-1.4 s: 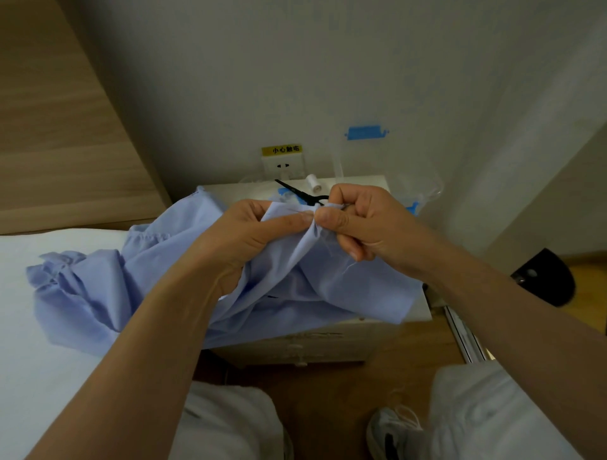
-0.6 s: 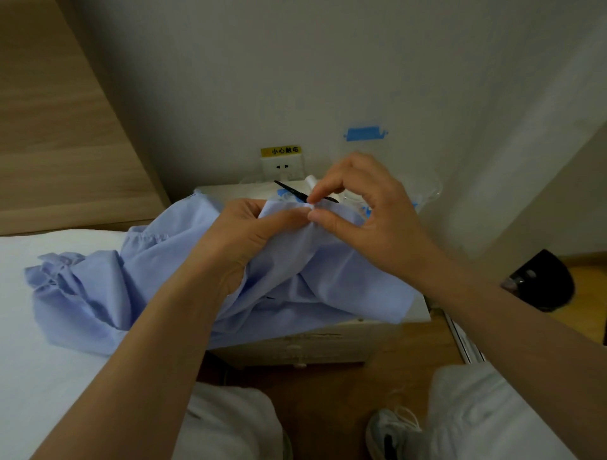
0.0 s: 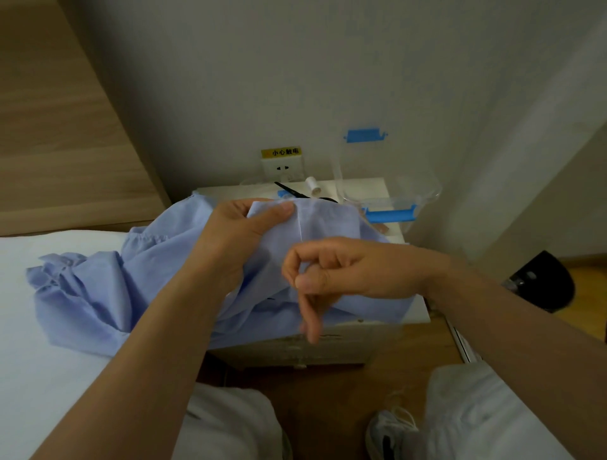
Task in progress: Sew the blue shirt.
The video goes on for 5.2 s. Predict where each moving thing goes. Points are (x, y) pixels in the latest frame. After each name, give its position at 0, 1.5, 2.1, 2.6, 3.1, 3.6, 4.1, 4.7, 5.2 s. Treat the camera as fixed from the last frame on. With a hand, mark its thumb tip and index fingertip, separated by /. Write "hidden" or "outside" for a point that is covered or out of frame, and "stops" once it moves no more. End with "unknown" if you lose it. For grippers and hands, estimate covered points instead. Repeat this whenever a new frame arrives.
sewing needle with white thread: (295, 279) (310, 215) (313, 221) (314, 221) (311, 218) (310, 220) (302, 214) (302, 267) (321, 195)
left hand: (293, 205)/(293, 216) (279, 196)/(287, 210) (282, 199)/(290, 208) (292, 210)/(295, 224) (292, 217)/(302, 238) (303, 222)/(314, 235) (305, 209)/(306, 231) (283, 197)/(291, 212) (287, 202)/(296, 211)
right hand: (298, 285)/(292, 293) (329, 215)/(304, 214) (325, 224)/(295, 203) (325, 220)/(323, 229) (321, 221)/(320, 228) (312, 219)/(316, 225) (304, 210)/(303, 204) (305, 272)/(302, 281) (330, 204)/(322, 204)

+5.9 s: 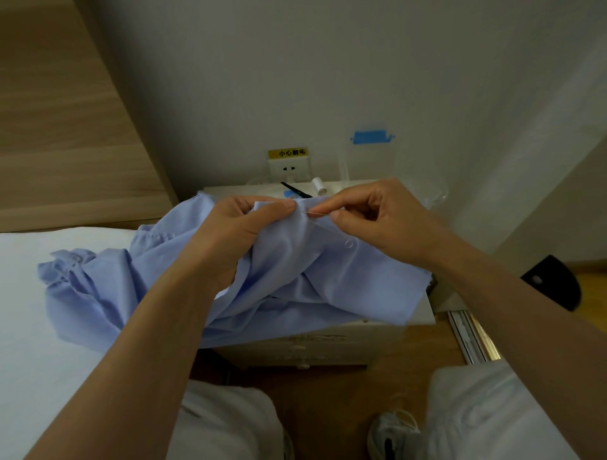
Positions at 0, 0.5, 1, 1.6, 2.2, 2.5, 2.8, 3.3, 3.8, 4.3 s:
sewing needle with white thread: (319, 213) (319, 215) (322, 230) (323, 226) (323, 228) (323, 227) (323, 227) (320, 223) stops
left hand: (291, 198)/(299, 214) (293, 200)/(299, 218) (302, 212)/(311, 224) (297, 214)/(302, 221) (296, 215)/(305, 227) (297, 215)/(303, 225) (307, 219)/(305, 234) (298, 219)/(300, 224) (295, 217)/(304, 226) (296, 216)/(305, 225)
right hand: (332, 209)/(310, 210) (331, 212)/(311, 215) (339, 230)/(302, 208) (338, 227)/(324, 232) (336, 229)/(312, 223) (337, 225)/(316, 223) (336, 223)/(317, 223) (333, 219)/(321, 223) (331, 218)/(317, 219) (330, 218)/(311, 217)

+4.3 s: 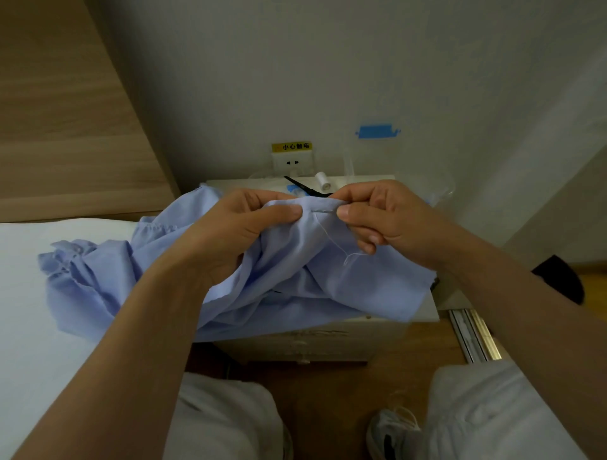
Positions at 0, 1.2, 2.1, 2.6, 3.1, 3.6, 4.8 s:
sewing needle with white thread: (324, 212) (322, 210) (300, 245) (342, 185) (343, 195) (346, 199) (324, 209)
left hand: (301, 209)/(310, 218) (313, 212)/(314, 230) (297, 196)/(301, 231) (294, 194)/(300, 214) (300, 205)/(295, 221) (282, 200)/(290, 214) (301, 202)/(299, 213)
right hand: (336, 212)/(317, 210) (329, 206)/(321, 203) (303, 246)/(299, 249) (345, 198)/(331, 184) (339, 204)/(343, 215) (324, 204)/(324, 212) (339, 208)/(317, 204)

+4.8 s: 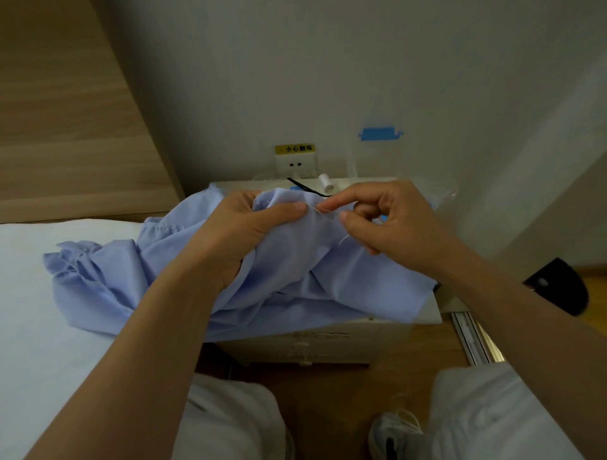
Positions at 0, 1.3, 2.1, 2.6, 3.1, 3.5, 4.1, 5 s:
sewing needle with white thread: (327, 211) (327, 222) (321, 216) (321, 217) (317, 217) (319, 212) (313, 213) (325, 200)
left hand: (304, 204)/(302, 214) (303, 205)/(295, 222) (298, 200)/(302, 226) (305, 212)/(309, 236) (314, 217)/(313, 237) (318, 211)/(309, 236) (319, 206)/(305, 233) (298, 195)/(292, 218)
right hand: (342, 210)/(321, 205) (342, 223)/(335, 228) (333, 215)/(332, 223) (329, 217)/(333, 227) (323, 214)/(328, 224) (321, 206)/(328, 185) (318, 204)/(317, 206) (329, 206)/(325, 215)

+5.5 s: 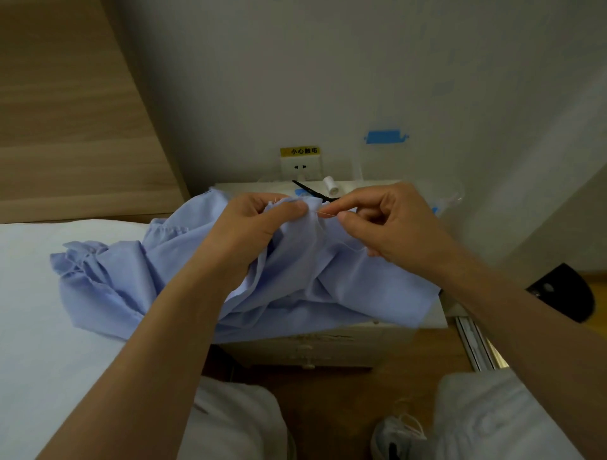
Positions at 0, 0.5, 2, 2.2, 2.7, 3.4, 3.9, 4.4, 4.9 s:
sewing needle with white thread: (328, 214) (331, 216) (323, 214) (320, 218) (310, 209) (319, 210) (335, 211) stops
left hand: (303, 201)/(308, 231) (305, 202)/(302, 233) (306, 211)/(312, 232) (314, 214)/(319, 233) (312, 209)/(322, 224) (306, 202)/(296, 234) (289, 190)/(278, 224) (298, 195)/(297, 224) (297, 193)/(295, 225)
right hand: (340, 210)/(321, 212) (344, 215)/(320, 204) (332, 214)/(333, 222) (326, 215)/(329, 226) (321, 210)/(329, 199) (324, 206)/(328, 210) (335, 209)/(334, 224) (337, 204)/(322, 208) (314, 226)/(322, 233)

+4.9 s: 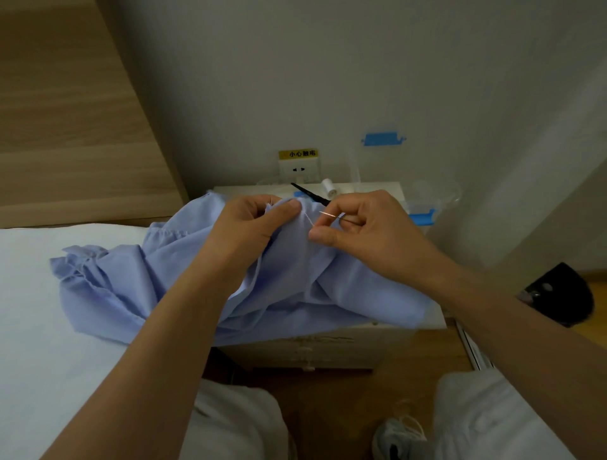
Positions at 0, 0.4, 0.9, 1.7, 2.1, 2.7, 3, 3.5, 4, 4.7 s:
sewing needle with white thread: (329, 215) (334, 207) (329, 208) (360, 199) (346, 188) (324, 209) (324, 210) (325, 226) (320, 218) (319, 222)
left hand: (295, 195)/(293, 227) (299, 198)/(298, 225) (303, 200)/(310, 222) (291, 189)/(293, 225) (293, 197)/(295, 223) (289, 197)/(291, 224) (289, 197)/(288, 226) (302, 204)/(294, 228) (300, 200)/(295, 220) (304, 222)/(321, 238)
right hand: (312, 228)/(320, 235) (332, 207)/(320, 199) (312, 220)/(306, 220) (331, 205)/(345, 216) (347, 190)/(341, 184) (337, 207)/(318, 207) (339, 208)/(316, 208) (337, 228)/(318, 229) (331, 221)/(329, 230) (328, 224)/(333, 240)

